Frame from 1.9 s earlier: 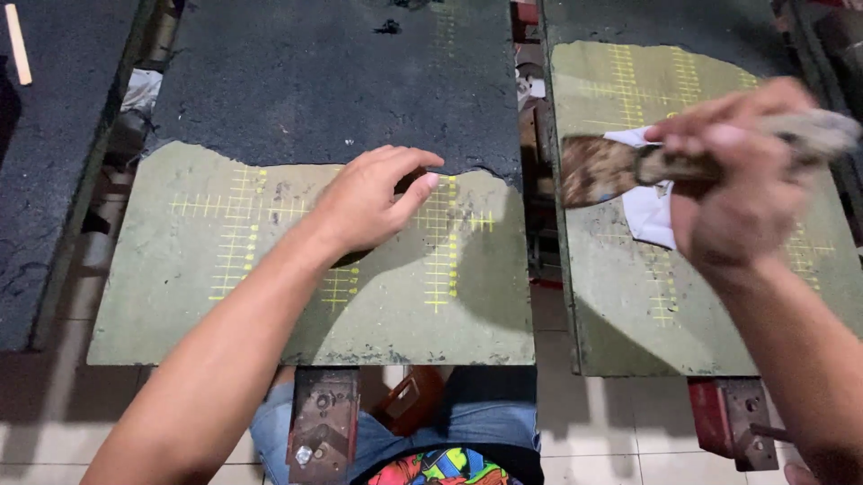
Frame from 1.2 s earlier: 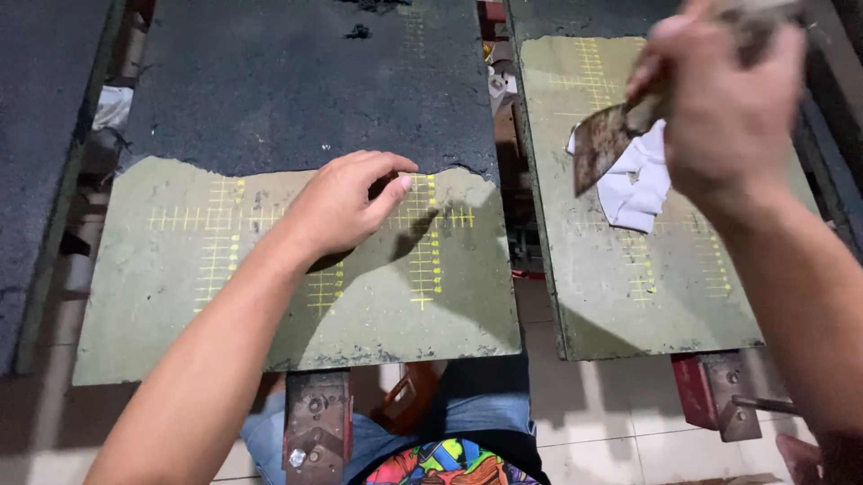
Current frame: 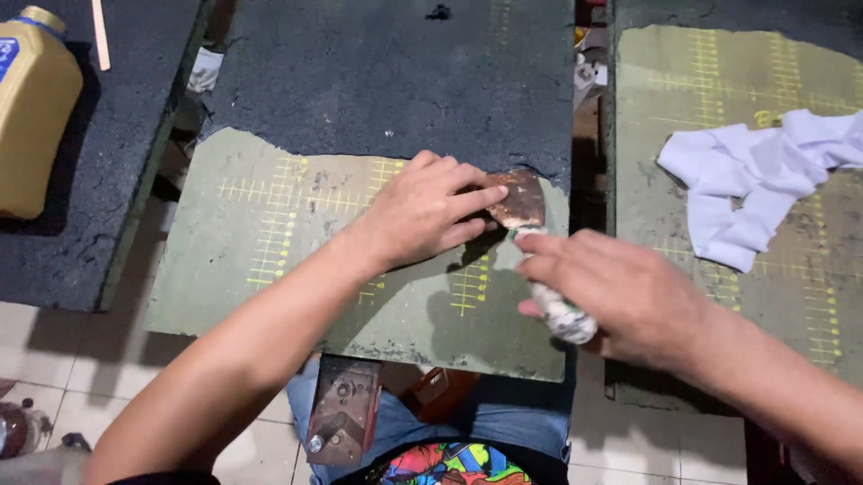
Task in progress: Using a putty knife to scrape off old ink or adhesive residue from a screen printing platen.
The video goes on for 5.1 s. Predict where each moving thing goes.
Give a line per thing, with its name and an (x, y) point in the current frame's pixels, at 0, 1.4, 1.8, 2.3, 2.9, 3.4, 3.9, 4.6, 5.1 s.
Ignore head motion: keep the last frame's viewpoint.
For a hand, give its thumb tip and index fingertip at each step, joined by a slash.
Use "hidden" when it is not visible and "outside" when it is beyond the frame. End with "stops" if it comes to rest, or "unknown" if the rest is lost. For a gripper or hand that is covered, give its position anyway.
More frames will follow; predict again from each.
rusty putty knife: (526, 229) (523, 232) (519, 230) (517, 234) (513, 222) (516, 232) (508, 224) (495, 227) (481, 216)
left hand: (486, 227)/(502, 192) (486, 204)/(491, 189) (472, 195)/(488, 181) (476, 207)/(473, 201) (475, 182)/(484, 177) (469, 203)/(473, 197) (470, 181)/(470, 180) (458, 198)/(445, 205) (457, 175)/(457, 173)
right hand: (521, 316)/(519, 278) (513, 312)/(515, 280) (517, 286)/(518, 286) (510, 307)/(506, 281) (498, 294)/(493, 267) (511, 299)/(501, 281) (492, 288)/(500, 276) (488, 294)/(489, 281) (459, 276)/(468, 264)

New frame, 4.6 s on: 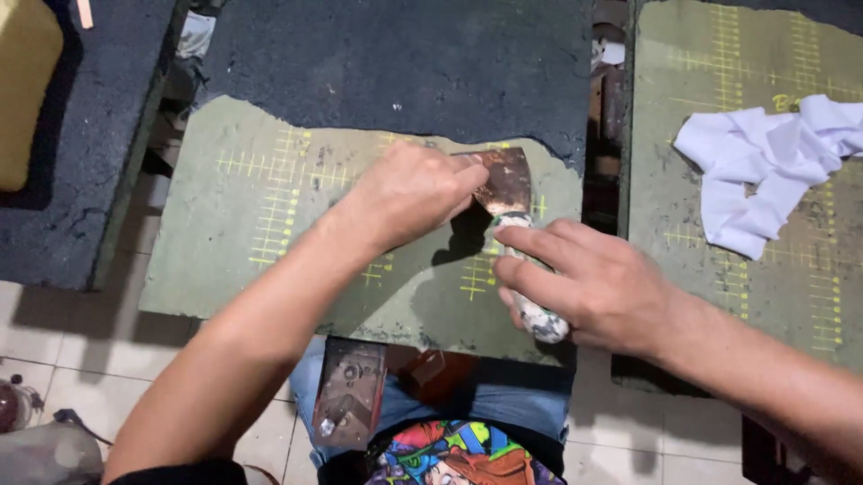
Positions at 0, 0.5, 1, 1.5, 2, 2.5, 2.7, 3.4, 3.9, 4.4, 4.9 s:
rusty putty knife: (510, 214) (495, 203) (485, 224) (495, 198) (482, 208) (465, 209) (465, 217) (469, 214) (472, 197) (448, 195) (458, 207)
left hand: (469, 183)/(455, 190) (469, 160)/(468, 157) (451, 208)/(447, 183) (426, 227)/(458, 157) (437, 228)/(471, 183) (443, 212)/(449, 183) (444, 221)/(459, 194) (449, 213)/(459, 182) (448, 194)/(461, 173) (432, 190)/(450, 162) (430, 208)/(450, 170)
right hand: (505, 285)/(505, 271) (474, 266)/(484, 253) (491, 289)/(481, 284) (485, 261)/(494, 251) (455, 277)/(467, 254) (434, 288)/(455, 269) (440, 282)/(437, 261) (443, 302)/(441, 284) (437, 276)/(442, 243) (412, 253)/(401, 236) (485, 300)/(426, 246)

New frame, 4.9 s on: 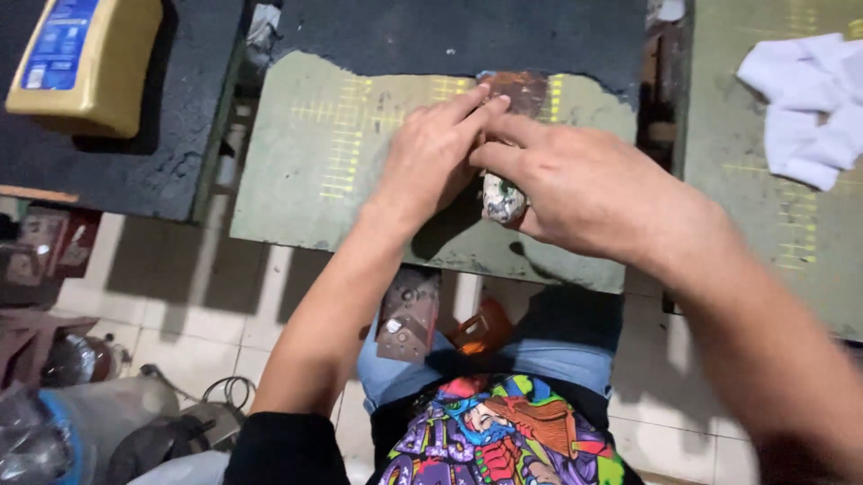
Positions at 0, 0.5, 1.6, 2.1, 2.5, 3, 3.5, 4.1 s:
rusty putty knife: (510, 132) (554, 151) (636, 151) (645, 132) (657, 154) (661, 153) (664, 143) (672, 161)
left hand: (482, 140)/(501, 101) (511, 170)/(531, 133) (586, 147)/(611, 133) (598, 138)/(625, 118) (616, 144)/(640, 130) (616, 144)/(637, 132) (617, 136)/(642, 117) (622, 156)/(646, 144)
right hand: (535, 217)/(480, 165) (536, 222)/(550, 190) (599, 185)/(624, 171) (622, 160)/(644, 149) (630, 215)/(641, 204) (651, 195)/(658, 185) (640, 200)/(659, 182) (651, 213)/(666, 208)

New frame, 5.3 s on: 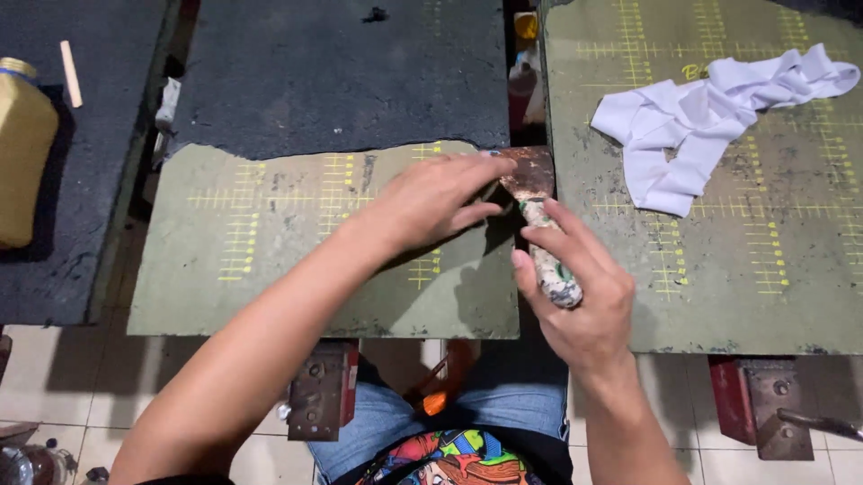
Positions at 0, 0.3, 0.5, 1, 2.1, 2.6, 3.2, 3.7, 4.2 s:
rusty putty knife: (533, 201) (490, 244) (479, 222) (474, 206) (469, 199) (490, 211) (485, 196) (625, 209) (578, 159)
left hand: (500, 212)/(513, 164) (427, 188)/(440, 146) (438, 218)/(458, 181) (443, 183)/(458, 160) (446, 174)/(457, 151) (460, 188)/(471, 171) (454, 184)/(470, 156) (449, 173)/(450, 141) (452, 169)/(451, 140)
right hand: (517, 257)/(524, 232) (469, 305)/(475, 283) (449, 273)/(461, 247) (445, 252)/(452, 234) (433, 251)/(441, 228) (461, 258)/(471, 245) (453, 243)/(461, 230) (693, 291)/(660, 218) (668, 162)/(617, 149)

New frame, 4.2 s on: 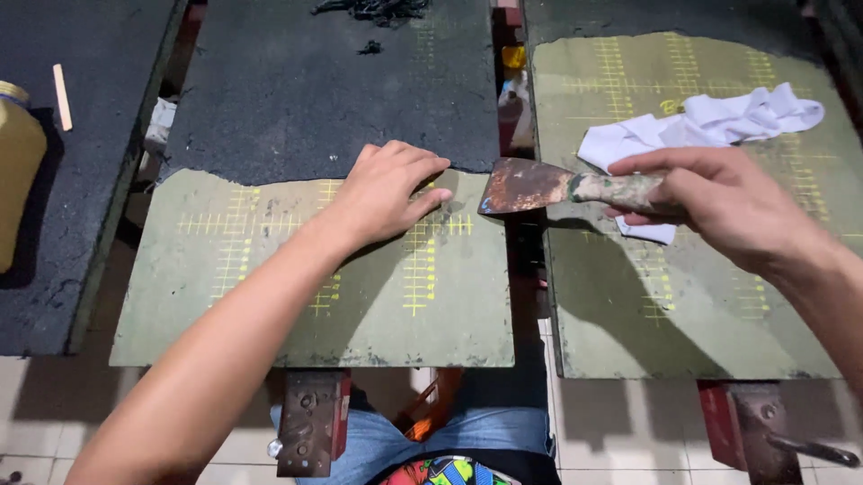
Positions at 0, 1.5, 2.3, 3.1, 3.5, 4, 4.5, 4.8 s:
rusty putty knife: (572, 187) (585, 148) (574, 157) (571, 147) (566, 148) (554, 147) (564, 124) (578, 139)
left hand: (448, 193)/(446, 165) (458, 209)/(497, 152) (459, 219)/(489, 130) (466, 210)/(485, 165) (467, 208)/(483, 173) (465, 202)/(473, 172) (459, 187)/(487, 131) (458, 190)/(469, 167)
right hand: (658, 191)/(609, 178) (609, 155)/(612, 127) (603, 161)/(606, 146) (595, 150)/(603, 128) (591, 147)/(595, 122) (584, 152)/(585, 135) (595, 129)/(598, 116) (609, 136)/(615, 115)

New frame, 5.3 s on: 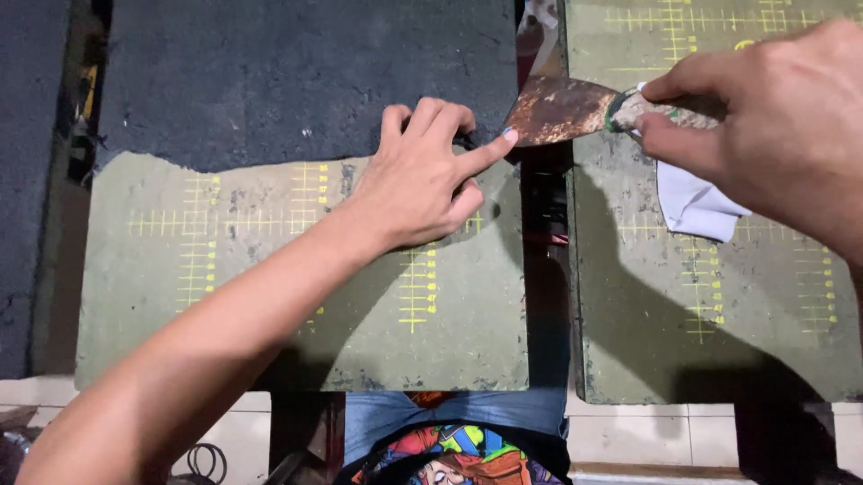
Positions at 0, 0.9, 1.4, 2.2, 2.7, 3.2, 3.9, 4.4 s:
rusty putty knife: (612, 112) (633, 133) (585, 165) (585, 175) (578, 206) (565, 188) (548, 220) (546, 201)
left hand: (472, 181)/(508, 138) (469, 172)/(487, 123) (439, 131)/(454, 117) (328, 289)/(340, 218) (312, 309)/(299, 259) (319, 314)/(299, 256) (313, 312)/(301, 260) (357, 283)/(333, 208)
right hand: (638, 116)/(659, 83) (684, 138)/(685, 102) (627, 182)/(627, 143) (622, 187)/(634, 163) (614, 232)/(608, 199) (605, 208)/(601, 181) (581, 277)/(577, 211) (582, 242)/(577, 192)

